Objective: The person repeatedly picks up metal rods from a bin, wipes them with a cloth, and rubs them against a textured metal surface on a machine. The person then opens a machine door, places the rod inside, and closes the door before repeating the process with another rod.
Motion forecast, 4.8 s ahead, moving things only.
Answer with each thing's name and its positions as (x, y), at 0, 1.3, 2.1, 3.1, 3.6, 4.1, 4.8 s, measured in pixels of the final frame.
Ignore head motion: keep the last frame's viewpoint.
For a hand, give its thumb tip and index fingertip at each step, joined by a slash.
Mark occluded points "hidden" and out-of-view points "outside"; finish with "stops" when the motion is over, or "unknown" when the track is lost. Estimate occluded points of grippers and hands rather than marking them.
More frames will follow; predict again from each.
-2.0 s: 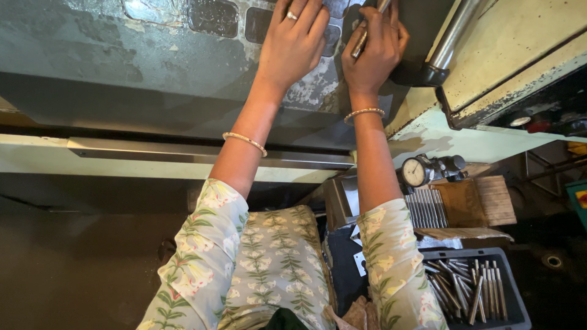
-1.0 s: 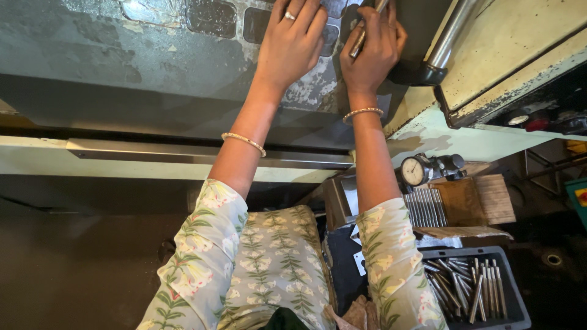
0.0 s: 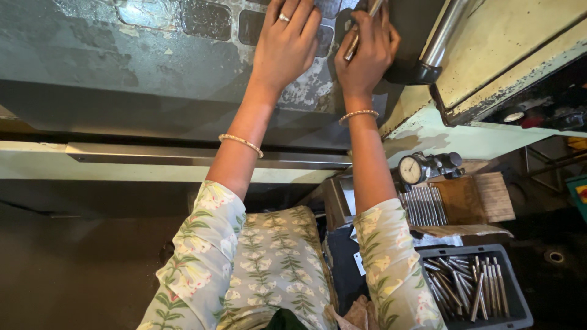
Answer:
grey sliding machine door with handle: (205, 62) (205, 62) (208, 52) (177, 61) (85, 49) outside outside
steel rod: (362, 33) (349, 38) (359, 47) (336, 98) (299, 154) (270, 197) (223, 84)
left hand: (310, 35)/(315, 11) (334, 4)/outside (465, 53)/(456, 41) (443, 59)/(437, 44) (375, 44)/(368, 32) (197, 1)/outside (27, 9)/(15, 4)
right hand: (356, 28)/(355, 14) (334, 63)/(337, 41) (340, 78)/(344, 63) (316, 130)/(319, 117) (266, 213)/(261, 206) (273, 202)/(262, 192) (230, 72)/(216, 73)

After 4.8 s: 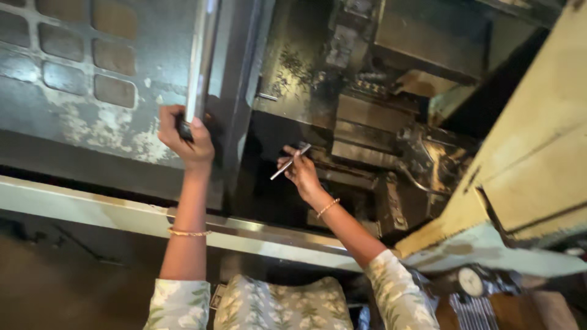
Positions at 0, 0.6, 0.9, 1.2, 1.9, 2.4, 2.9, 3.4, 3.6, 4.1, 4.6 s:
grey sliding machine door with handle: (78, 101) (56, 102) (61, 106) (63, 103) (64, 104) (60, 105) (60, 107) (59, 108) (61, 108) (58, 104) (62, 103)
steel rod: (291, 161) (269, 106) (267, 105) (266, 96) (264, 97) (261, 94) (259, 94) (260, 94) (259, 95) (261, 93) (264, 93)
steel rod: (267, 96) (267, 96) (283, 107) (283, 102) (284, 103) (280, 95) (270, 100) (268, 109) stops
left hand: (198, 116)/(187, 111) (216, 122)/(189, 117) (216, 121)/(190, 115) (213, 121)/(189, 116) (213, 122)/(187, 117) (210, 122)/(183, 117) (210, 120)/(182, 117) (210, 124)/(183, 118) (212, 124)/(184, 119) (210, 123)/(181, 117) (207, 124)/(178, 119)
right hand: (298, 153)/(286, 152) (259, 101)/(256, 103) (284, 105)/(284, 103) (286, 101)/(281, 99) (283, 106)/(281, 103) (278, 101)/(277, 96) (267, 102)/(269, 97) (253, 111)/(269, 103) (256, 114)/(265, 109) (254, 119)/(267, 105) (257, 124)/(267, 106)

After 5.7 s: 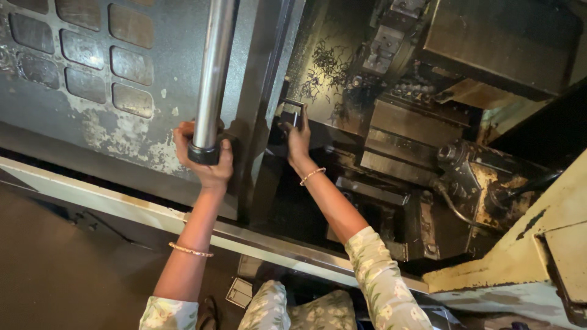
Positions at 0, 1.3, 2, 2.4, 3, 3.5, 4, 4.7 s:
grey sliding machine door with handle: (86, 106) (102, 113) (158, 129) (215, 146) (312, 211) (323, 203) (345, 206) (365, 209)
steel rod: (293, 103) (303, 115) hidden hidden hidden hidden hidden hidden
steel rod: (295, 120) (317, 201) outside outside outside outside outside outside
left hand: (229, 141)/(199, 128) (237, 140)/(220, 133) (240, 135)/(208, 117) (368, 176)/(336, 156) (495, 262)/(475, 232) (474, 259)/(478, 236) (495, 267)/(504, 241) (529, 269)/(527, 243)
right hand: (286, 125)/(304, 105) (313, 207)/(307, 203) outside outside outside outside outside outside

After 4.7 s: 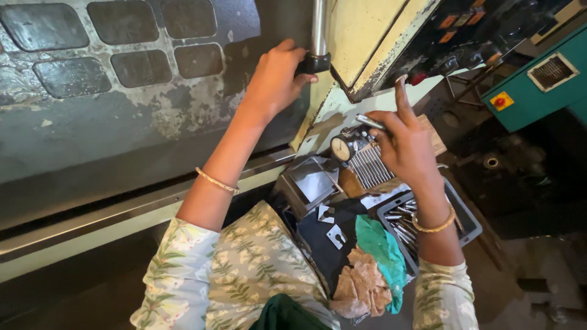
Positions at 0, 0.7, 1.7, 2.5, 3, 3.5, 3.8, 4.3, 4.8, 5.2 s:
grey sliding machine door with handle: (145, 95) (116, 103) stops
steel rod: (374, 124) (399, 154) (312, 182) (312, 182) (312, 178) (314, 174) (313, 172) (313, 169) (314, 168) (355, 195)
left hand: (315, 81)/(304, 61) (301, 75)/(290, 50) (300, 74)/(278, 46) (301, 76)/(276, 42) (301, 75)/(276, 41) (299, 75)/(275, 42) (300, 75)/(276, 41) (300, 75)/(275, 41) (300, 78)/(276, 42) (296, 80)/(277, 55)
right hand: (378, 134)/(371, 117) (387, 161)/(394, 150) (304, 183)/(306, 178) (303, 191)/(304, 183) (303, 188)/(304, 179) (304, 184)/(305, 175) (304, 181)/(305, 172) (305, 178)/(306, 170) (305, 177)/(309, 168) (355, 193)/(349, 193)

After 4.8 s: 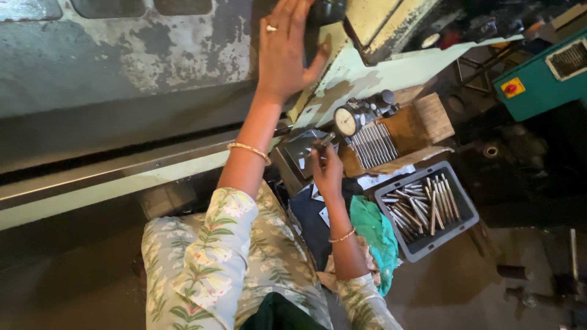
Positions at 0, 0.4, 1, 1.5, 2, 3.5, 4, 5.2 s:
steel rod: (323, 144) (359, 175) (370, 204) (346, 207) (322, 204) (313, 214) (314, 218) (363, 221)
flat slotted snap gauge with hole: (325, 217) (325, 217) (331, 219) (329, 219) (317, 208) (315, 216) stops
left hand: (326, 43)/outside (320, 45)/(303, 13) (319, 218)/(333, 205) (325, 216)/(325, 212) (311, 197)/(315, 200) (312, 198)/(317, 207) (315, 200)/(319, 209) (312, 200)/(311, 209)
right hand: (313, 152)/(317, 143) (359, 173)/(353, 173) (364, 208)/(362, 198) (346, 214)/(347, 204) (329, 209)/(330, 203) (322, 217)/(325, 215) (323, 218)/(328, 219) (344, 218)/(354, 223)

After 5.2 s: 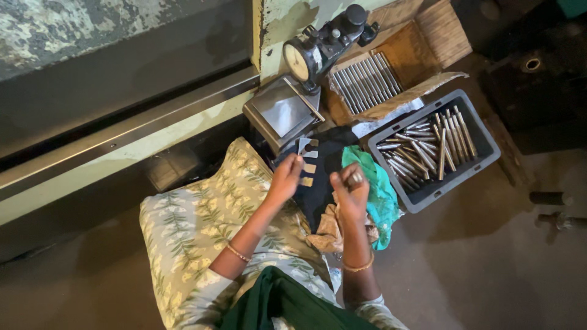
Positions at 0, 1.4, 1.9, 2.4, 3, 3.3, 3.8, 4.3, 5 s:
steel rod: (354, 179) (306, 172) (300, 177) (296, 182) (305, 178) (316, 181) (413, 62) (400, 52) (393, 75)
flat slotted snap gauge with hole: (306, 175) hidden hidden hidden hidden hidden (335, 178) stops
small notched snap gauge: (307, 148) (298, 171) (298, 173) (296, 176) (304, 173) (310, 171) (317, 159) stops
left hand: (300, 159)/(301, 168) (287, 152)/(297, 159) (289, 154)/(299, 161) (290, 156)/(299, 166) (297, 156)/(306, 166) (306, 158)/(312, 166) (310, 180)/(308, 152) (313, 183)/(318, 163) (316, 181)/(317, 163)
right hand: (332, 177)/(344, 181) (309, 178)/(313, 172) (304, 182)/(308, 180) (302, 184)/(307, 189) (300, 186)/(301, 176) (308, 183)/(314, 185) (409, 74)/(412, 75) (395, 54)/(407, 58) (391, 78)/(393, 75)

